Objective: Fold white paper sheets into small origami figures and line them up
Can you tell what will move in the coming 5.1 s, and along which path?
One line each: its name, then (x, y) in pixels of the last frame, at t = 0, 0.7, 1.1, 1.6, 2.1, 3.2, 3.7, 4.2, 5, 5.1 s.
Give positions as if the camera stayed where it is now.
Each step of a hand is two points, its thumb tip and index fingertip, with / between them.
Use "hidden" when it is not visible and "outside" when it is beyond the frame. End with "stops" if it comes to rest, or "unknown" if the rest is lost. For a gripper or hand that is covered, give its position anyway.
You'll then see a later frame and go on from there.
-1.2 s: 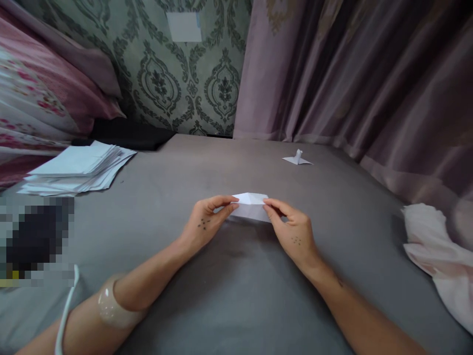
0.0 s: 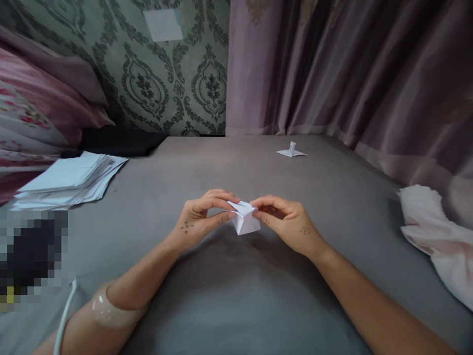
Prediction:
folded white origami paper: (245, 217) (241, 213) (240, 212) (245, 213) (238, 211) (246, 210) (243, 207) (248, 211) (247, 217) (246, 219)
left hand: (233, 216)/(236, 213) (237, 210)/(235, 208) (240, 208)/(236, 207) (240, 210)/(233, 199) (233, 199)/(231, 203) (246, 215)/(247, 214) (243, 210)/(240, 195) (245, 214)/(242, 202) (246, 215)/(249, 208) (246, 217)/(250, 210)
right hand: (255, 213)/(250, 207) (256, 206)/(254, 205) (250, 209)/(250, 210) (255, 209)/(255, 211) (242, 215)/(246, 202) (251, 207)/(256, 207) (250, 215)/(240, 210) (255, 208)/(257, 207) (254, 217)/(250, 211) (255, 218)/(250, 214)

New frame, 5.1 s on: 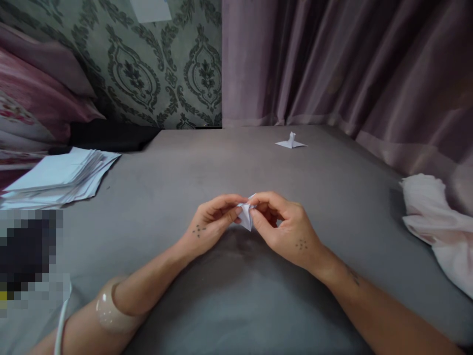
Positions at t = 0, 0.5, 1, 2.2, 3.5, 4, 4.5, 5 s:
folded white origami paper: (245, 214) (242, 210) (240, 204) (242, 202) (234, 194) (232, 188) stops
left hand: (244, 211)/(248, 204) (239, 205)/(244, 203) (235, 202)/(240, 197) (243, 208)/(236, 200) (233, 194)/(230, 195) (220, 185)/(221, 180) (224, 194)/(234, 186) (228, 193)/(232, 188)
right hand: (254, 213)/(248, 208) (256, 215)/(253, 219) (260, 199)/(261, 199) (245, 210)/(248, 206) (235, 192)/(237, 194) (241, 185)/(233, 188) (243, 193)/(234, 187) (239, 195)/(235, 187)

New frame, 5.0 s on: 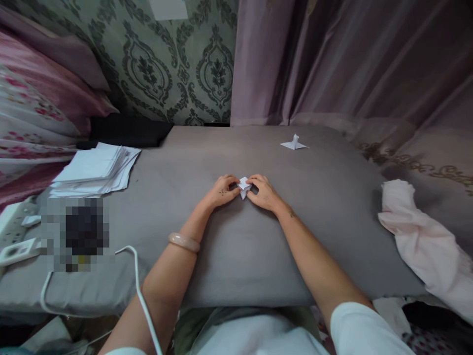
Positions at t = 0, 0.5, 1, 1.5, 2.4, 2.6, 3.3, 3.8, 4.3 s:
folded white origami paper: (244, 186) (244, 187) (244, 185) (244, 185) (244, 186) (245, 186) (244, 186) (245, 189) (247, 175)
left hand: (240, 189)/(242, 185) (238, 184)/(238, 186) (237, 183)/(237, 186) (238, 184)/(237, 186) (239, 192)/(245, 186) (238, 194)/(247, 186) (230, 187)/(237, 186) (238, 187)/(237, 188) (246, 179)/(239, 173)
right hand: (248, 191)/(244, 184) (249, 184)/(248, 185) (249, 182)/(250, 186) (249, 182)/(251, 186) (249, 183)/(251, 181) (253, 183)/(252, 181) (252, 183)/(252, 182) (250, 185)/(248, 182) (252, 174)/(252, 167)

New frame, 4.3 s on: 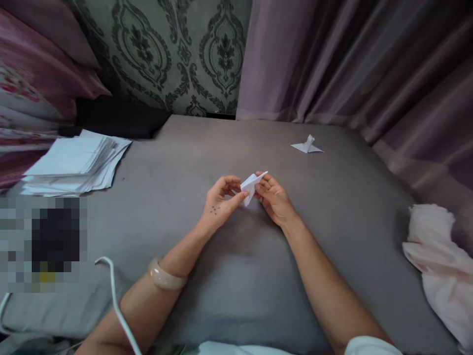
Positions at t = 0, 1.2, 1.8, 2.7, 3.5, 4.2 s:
folded white origami paper: (251, 186) (243, 201) stops
left hand: (248, 192)/(241, 183) (250, 198)/(252, 194) (241, 198)/(239, 194) (233, 203)/(237, 201) (233, 198)/(233, 200) (233, 200)/(248, 202)
right hand: (256, 185)/(257, 175) (249, 198)/(246, 178) (251, 191)/(249, 183) (250, 203)/(245, 199) (250, 197)/(250, 201) (251, 194)/(251, 191)

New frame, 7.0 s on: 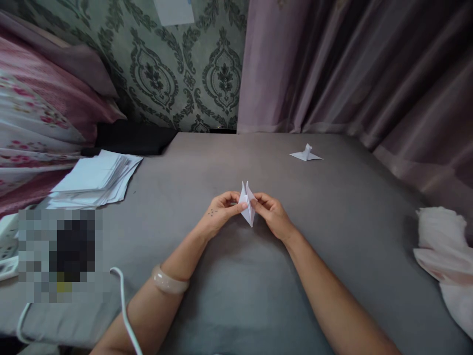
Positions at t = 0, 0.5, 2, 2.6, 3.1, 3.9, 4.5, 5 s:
folded white origami paper: (248, 204) (245, 203) (239, 199) (241, 197) (240, 205) (248, 221) stops
left hand: (248, 205)/(242, 204) (248, 204)/(244, 195) (238, 196)/(235, 198) (244, 200)/(241, 197) (246, 199)/(246, 200) (257, 217)/(257, 218) (256, 214)/(257, 218) (259, 217)/(261, 215)
right hand: (251, 201)/(246, 201) (250, 204)/(244, 200) (238, 214)/(236, 216) (237, 212)/(237, 215) (250, 210)/(247, 209) (258, 203)/(258, 204) (255, 203)/(256, 206) (250, 205)/(244, 207)

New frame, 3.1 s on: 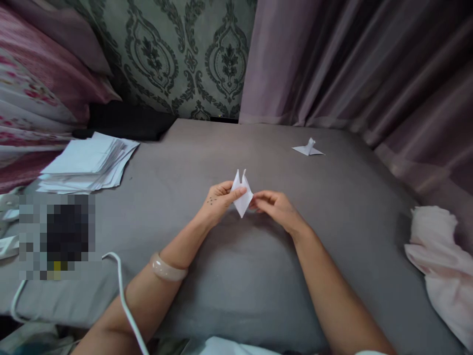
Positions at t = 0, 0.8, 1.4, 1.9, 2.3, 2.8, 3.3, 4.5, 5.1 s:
folded white origami paper: (242, 195) (249, 211) (249, 211) (251, 213) (244, 204) stops
left hand: (248, 190)/(247, 191) (258, 208)/(258, 209) (258, 205)/(258, 209) (260, 208)/(262, 207) (247, 194)/(248, 198) (235, 200)/(242, 192) (236, 206)/(241, 203) (239, 200)/(239, 203) (238, 201)/(238, 201)
right hand: (251, 201)/(248, 200) (261, 194)/(260, 195) (258, 194)/(258, 197) (252, 196)/(246, 198) (249, 196)/(249, 195) (253, 201)/(250, 199) (256, 208)/(250, 204) (254, 200)/(253, 202) (253, 200)/(254, 202)

